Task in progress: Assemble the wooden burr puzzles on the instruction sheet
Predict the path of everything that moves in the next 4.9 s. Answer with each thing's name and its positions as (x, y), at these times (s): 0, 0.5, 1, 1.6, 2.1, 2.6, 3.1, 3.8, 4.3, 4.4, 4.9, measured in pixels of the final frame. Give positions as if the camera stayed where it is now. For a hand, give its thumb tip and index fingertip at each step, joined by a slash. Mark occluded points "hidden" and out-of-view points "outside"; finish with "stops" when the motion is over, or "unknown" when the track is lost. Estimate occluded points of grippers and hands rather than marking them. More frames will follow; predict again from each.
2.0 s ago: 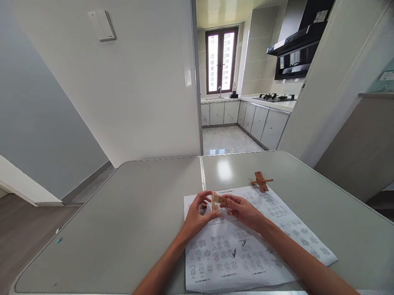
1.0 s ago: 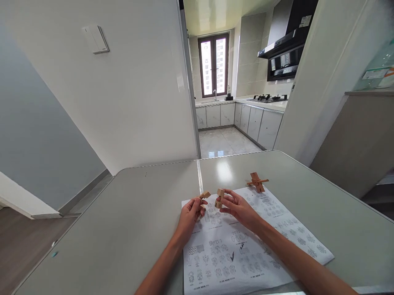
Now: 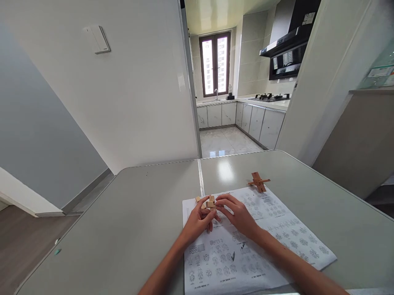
light wooden burr puzzle: (211, 202) (210, 204) (212, 207) (212, 208) (194, 198) (196, 200) (192, 200) (202, 201) (207, 204) (207, 205) (210, 207)
small light wooden puzzle piece: (204, 210) (204, 210) (204, 210) (204, 210) (204, 210) (204, 210) (204, 209) (218, 209) stops
left hand: (217, 210)/(213, 197) (217, 210)/(214, 201) (212, 207)/(214, 202) (219, 218)/(214, 202) (205, 200)/(194, 193) (205, 200)/(198, 196) (201, 197)/(195, 196) (212, 208)/(201, 194) (217, 214)/(206, 196) (217, 215)/(207, 197) (217, 218)/(210, 201)
right hand: (219, 207)/(215, 207) (221, 206)/(218, 203) (220, 208)/(219, 206) (219, 208)/(217, 206) (219, 210)/(216, 201) (216, 222)/(209, 207) (214, 230)/(203, 211) (219, 210)/(216, 209) stops

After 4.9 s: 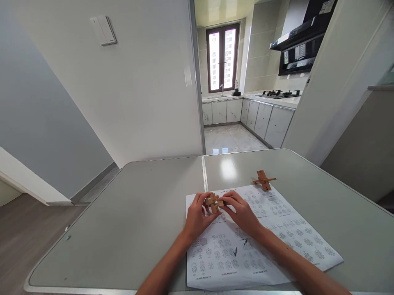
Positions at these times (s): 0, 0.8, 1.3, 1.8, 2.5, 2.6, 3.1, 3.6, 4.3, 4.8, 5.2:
light wooden burr puzzle: (213, 202) (213, 205) (215, 204) (216, 204) (215, 207) (216, 208) (230, 188) (250, 184) stops
left hand: (219, 213)/(214, 196) (219, 216)/(215, 200) (225, 218)/(215, 196) (225, 219)/(216, 197) (227, 221)/(218, 200) (226, 221)/(218, 201) (217, 205)/(209, 190) (214, 203)/(211, 194) stops
right hand: (222, 205)/(218, 202) (223, 207)/(216, 204) (224, 202)/(217, 199) (224, 202)/(219, 201) (222, 203)/(225, 212) (222, 202)/(227, 213) (233, 187)/(232, 195) (247, 184)/(249, 187) (240, 185)/(239, 187) (228, 194)/(228, 198) (227, 195)/(229, 200)

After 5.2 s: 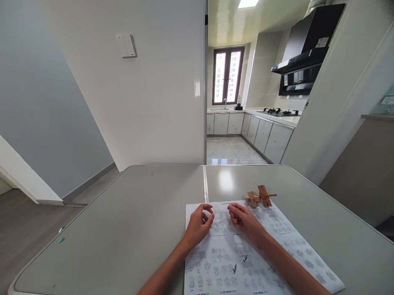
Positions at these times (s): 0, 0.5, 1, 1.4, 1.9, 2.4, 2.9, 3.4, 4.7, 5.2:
right hand: (230, 206)/(231, 213) (229, 207)/(230, 212) (228, 206)/(230, 213) (228, 206)/(230, 213) (229, 207)/(231, 213) (229, 206)/(230, 211) (257, 192)/(258, 207) (270, 192)/(271, 205) (273, 189)/(269, 190) (274, 191)/(274, 192)

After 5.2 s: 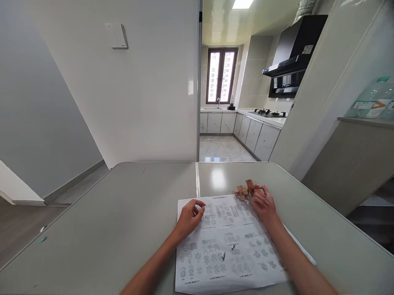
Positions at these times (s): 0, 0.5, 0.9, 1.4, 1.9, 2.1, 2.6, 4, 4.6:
reddish-brown wooden cross puzzle: (251, 186) (251, 186) (251, 186) (248, 187) (249, 188) (249, 188) (254, 184) (208, 207) (208, 203)
left hand: (206, 208)/(206, 209) (205, 208)/(205, 210) (202, 206)/(201, 205) (194, 201)/(192, 191) (195, 191)/(186, 181) (194, 187)/(182, 179) (187, 186)/(182, 181) (220, 219)/(216, 197) (220, 216)/(210, 190)
right hand: (261, 186)/(260, 187) (258, 183)/(259, 190) (260, 185)/(261, 187) (253, 187)/(256, 183) (253, 186)/(256, 184) (255, 186)/(257, 185) (261, 183)/(264, 181) (219, 205)/(218, 202) (217, 204)/(214, 200)

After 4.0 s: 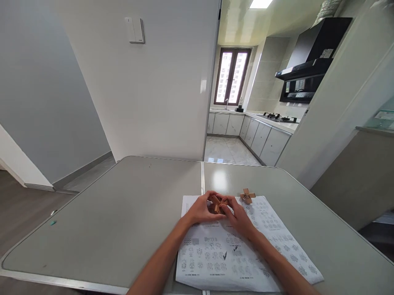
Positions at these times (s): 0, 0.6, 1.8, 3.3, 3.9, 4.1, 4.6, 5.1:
reddish-brown wooden cross puzzle: (216, 205) (215, 202) (217, 201) (220, 202) (218, 202) (219, 204) (215, 198) (207, 192)
reddish-brown slotted wooden slat: hidden hidden hidden hidden hidden hidden (217, 197) (207, 188)
left hand: (225, 219)/(222, 197) (224, 216)/(215, 190) (223, 214)/(222, 188) (226, 216)/(222, 196) (223, 214)/(221, 191) (223, 216)/(223, 193) (221, 212)/(216, 189) (215, 199)/(204, 183)
right hand: (224, 205)/(223, 202) (222, 204)/(219, 200) (222, 204)/(220, 202) (227, 199)/(224, 202) (224, 207)/(221, 192) (222, 210)/(221, 193) (229, 199)/(228, 191) (218, 219)/(215, 200)

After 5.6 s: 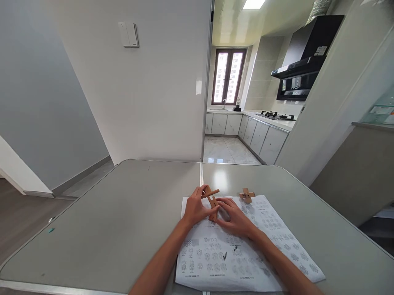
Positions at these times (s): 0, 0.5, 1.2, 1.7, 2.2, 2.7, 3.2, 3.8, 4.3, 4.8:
reddish-brown wooden cross puzzle: (211, 197) (215, 204) (217, 207) (209, 202) (209, 202) (210, 194) (207, 201) (209, 208) (215, 216) (215, 214)
reddish-brown slotted wooden slat: (211, 193) (215, 201) (221, 198) (220, 196) (221, 197) (229, 194) (226, 211) (223, 217) (223, 218) (221, 214)
left hand: (218, 208)/(209, 186) (223, 218)/(218, 194) (227, 228)/(225, 199) (218, 200)/(215, 199) (219, 203)/(218, 199) (212, 195)/(211, 192) (209, 202)/(209, 194) (212, 205)/(212, 201) (227, 236)/(226, 210) (225, 229)/(224, 207)
right hand: (217, 219)/(213, 206) (225, 201)/(220, 200) (227, 200)/(225, 201) (226, 201)/(228, 205) (225, 203)/(227, 206) (236, 193)/(234, 198) (229, 197)/(233, 210) (223, 201)/(225, 209) stops

